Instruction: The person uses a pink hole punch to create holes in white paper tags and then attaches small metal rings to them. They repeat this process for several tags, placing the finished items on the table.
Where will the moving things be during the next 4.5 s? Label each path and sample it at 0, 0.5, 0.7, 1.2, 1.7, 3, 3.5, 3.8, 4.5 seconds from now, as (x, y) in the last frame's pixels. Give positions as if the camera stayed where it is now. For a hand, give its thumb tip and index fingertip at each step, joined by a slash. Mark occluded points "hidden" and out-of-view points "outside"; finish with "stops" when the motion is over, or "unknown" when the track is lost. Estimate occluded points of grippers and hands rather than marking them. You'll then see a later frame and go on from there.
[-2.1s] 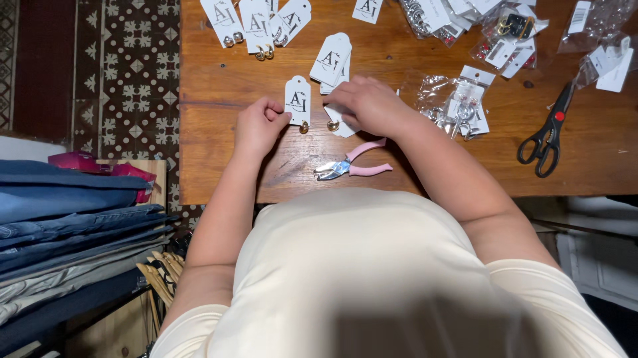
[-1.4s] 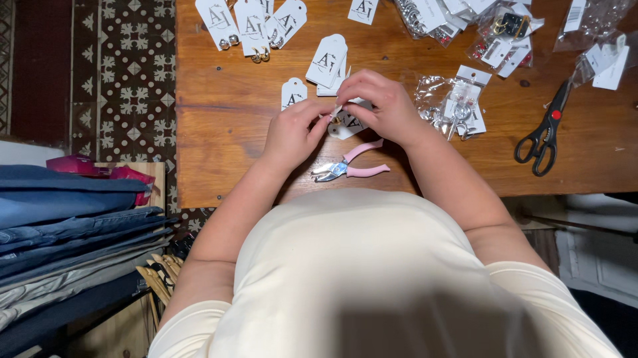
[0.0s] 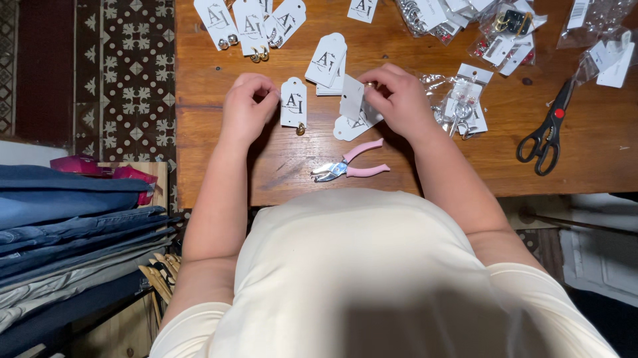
white paper logo tag: (293, 102) (293, 102) (293, 102) (293, 102) (293, 102) (293, 102) (291, 102) (298, 79) (302, 75)
white paper logo tag: (325, 60) (325, 60) (325, 60) (325, 60) (325, 60) (325, 60) (325, 60) (342, 52) (360, 71)
gold drop earring: (343, 99) (353, 90) (353, 92) (347, 97) (345, 96) (346, 93) (348, 92) (344, 98) (335, 109)
gold drop earring: (300, 129) (300, 129) (300, 129) (300, 129) (300, 129) (300, 129) (300, 128) (312, 113) hidden
small white earring card: (352, 97) (330, 109) stops
left hand: (275, 93)/(274, 93) (336, 109)/(339, 111) (349, 118)/(353, 113) (320, 109)/(328, 110) (317, 110)/(326, 110) (260, 89)/(262, 96) (294, 104)/(278, 107) (294, 85)/(293, 87) (316, 84)/(315, 94)
right hand: (366, 88)/(360, 81) (354, 96)/(360, 85) (355, 97)/(359, 86) (346, 102)/(350, 97) (346, 100)/(349, 98) (345, 99)/(350, 86) (348, 97)/(354, 85) (343, 106)/(349, 92) (329, 110)/(331, 105)

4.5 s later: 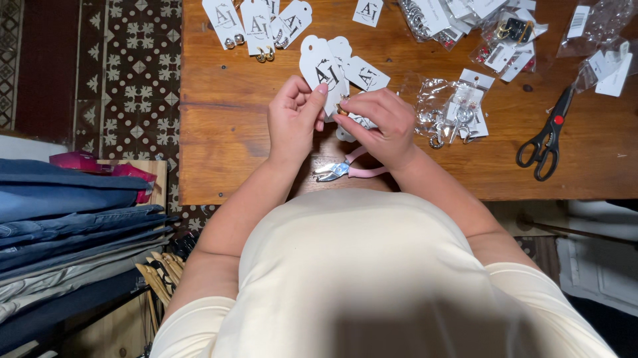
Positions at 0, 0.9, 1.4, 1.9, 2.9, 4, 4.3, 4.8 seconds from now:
white paper logo tag: (323, 73) (322, 67) (336, 69) (337, 70) (340, 68) (354, 71) (359, 68) (367, 70)
gold drop earring: (342, 111) (341, 107) (353, 103) (352, 103) (347, 114) (354, 125) (358, 122) (350, 125)
left hand: (324, 86)/(323, 96) (340, 89)/(334, 89) (272, 93)/(270, 85) (278, 92)/(276, 92) (342, 110)/(342, 102) (349, 118)/(350, 117) stops
right hand: (337, 112)/(339, 106) (351, 97)/(354, 93) (360, 92)/(360, 88) (358, 93)/(358, 90) (360, 108)/(364, 103) (353, 130)/(357, 114) (358, 125)/(364, 113) (353, 124)/(355, 119)

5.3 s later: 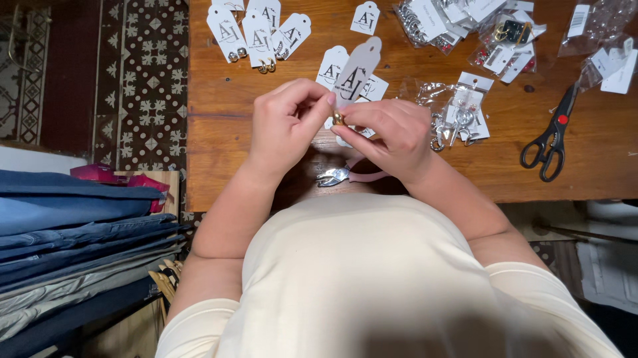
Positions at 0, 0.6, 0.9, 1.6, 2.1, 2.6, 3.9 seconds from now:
white paper logo tag: (356, 75) (333, 59) (334, 55) (240, 47) stops
white paper logo tag: (331, 68) (331, 68) (331, 68) (331, 68) (331, 68) (326, 57) (350, 87)
gold drop earring: (338, 118) (333, 106) (331, 96) (246, 78) (241, 73) stops
gold drop earring: hidden (349, 102) (344, 94) (255, 76) (251, 69) stops
left hand: (334, 93)/(332, 102) (319, 81)/(321, 83) (319, 79)/(318, 85) (231, 54)/(228, 62) (227, 51)/(223, 49) (341, 79)/(312, 73) (349, 111)/(350, 71)
right hand: (339, 118)/(348, 121) (351, 115)/(356, 105) (352, 69)/(354, 66) (386, 93)/(384, 77) (379, 108)/(376, 93) (362, 181)/(349, 156) (379, 94)/(377, 100)

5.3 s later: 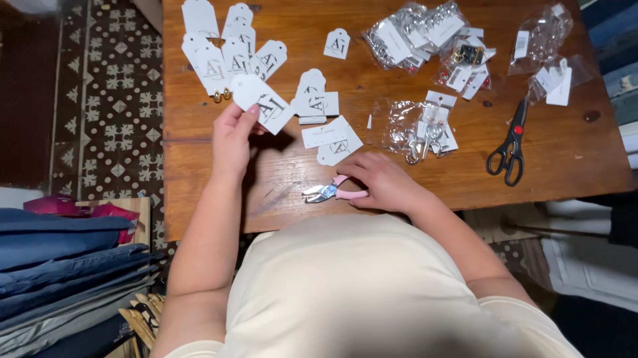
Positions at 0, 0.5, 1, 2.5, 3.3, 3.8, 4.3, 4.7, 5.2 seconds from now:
pink-handled hole punch: (337, 189) (337, 193) (337, 193) (337, 193) (339, 173) (336, 142) (340, 141) (342, 158) (339, 155)
white paper logo tag: (262, 103) (291, 153) (301, 153) (286, 157) (293, 165) (312, 167) (293, 164) (276, 150) (277, 144)
empty clear plastic bag: (404, 122) (414, 124) (438, 75) stops
metal butterfly earrings: (411, 152) (411, 152) (411, 152) (318, 147) (314, 150) stops
left hand: (254, 106)/(260, 105) (278, 156)/(269, 143) (283, 152)/(277, 142) (284, 162)/(267, 137) (281, 155)/(278, 136) (297, 154)/(290, 140) (294, 153)/(290, 147) (282, 128)/(278, 128) (284, 123)/(279, 128)
right hand: (351, 204)/(339, 172) (436, 130)/(455, 113) (466, 89)/(481, 76) (323, 134)/(324, 131) (349, 195)/(343, 165) (321, 177)/(317, 151) (327, 168)/(331, 139) (342, 182)/(334, 164) (346, 178)/(335, 169)

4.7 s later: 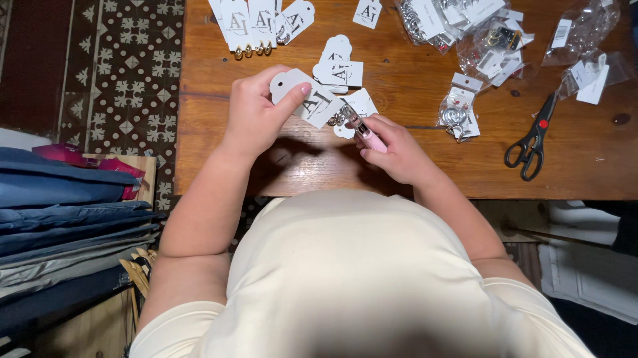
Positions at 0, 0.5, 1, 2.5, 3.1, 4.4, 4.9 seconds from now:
pink-handled hole punch: (362, 130) (360, 127) (359, 126) (369, 128) (368, 123) (368, 117) (368, 117)
white paper logo tag: (307, 97) (308, 92) (308, 88) (322, 84) (324, 85) (329, 78) (329, 77)
left hand: (309, 85)/(305, 85) (312, 79)/(305, 86) (311, 74)/(301, 84) (331, 76)/(320, 87) (331, 75)/(321, 84) (337, 89)/(332, 105) (337, 87)/(332, 104)
right hand: (360, 154)/(354, 134) (365, 150)/(355, 139) (366, 147)/(358, 139) (367, 146)/(353, 142) (371, 144)/(366, 145) (365, 140)/(365, 139) (363, 138)/(364, 138)

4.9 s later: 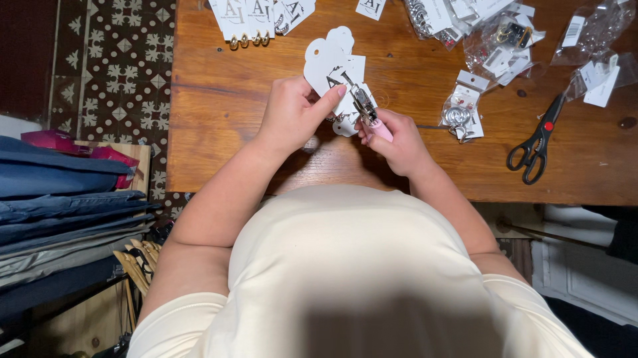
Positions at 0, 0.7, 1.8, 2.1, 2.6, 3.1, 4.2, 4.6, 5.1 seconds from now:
pink-handled hole punch: (370, 114) (376, 113) (363, 120) (363, 120) (362, 119) (362, 119) (359, 125) (356, 158) (360, 158)
white paper logo tag: (331, 74) (335, 72) (339, 71) (338, 70) (338, 69) (338, 67) (328, 58) (292, 65) (290, 88)
left hand: (339, 85)/(333, 102) (342, 80)/(331, 100) (343, 85)/(336, 93) (342, 83)/(335, 94) (343, 81)/(334, 93) (342, 79)/(333, 94) (336, 74)/(328, 89) (294, 75)/(297, 83) (288, 101)/(287, 106)
right hand: (365, 138)/(366, 137) (372, 140)/(369, 125) (365, 143)/(358, 135) (364, 144)/(357, 134) (363, 142)/(356, 134) (362, 142)/(355, 134) (365, 157)/(357, 134) (362, 167)/(355, 145) (370, 124)/(371, 113)

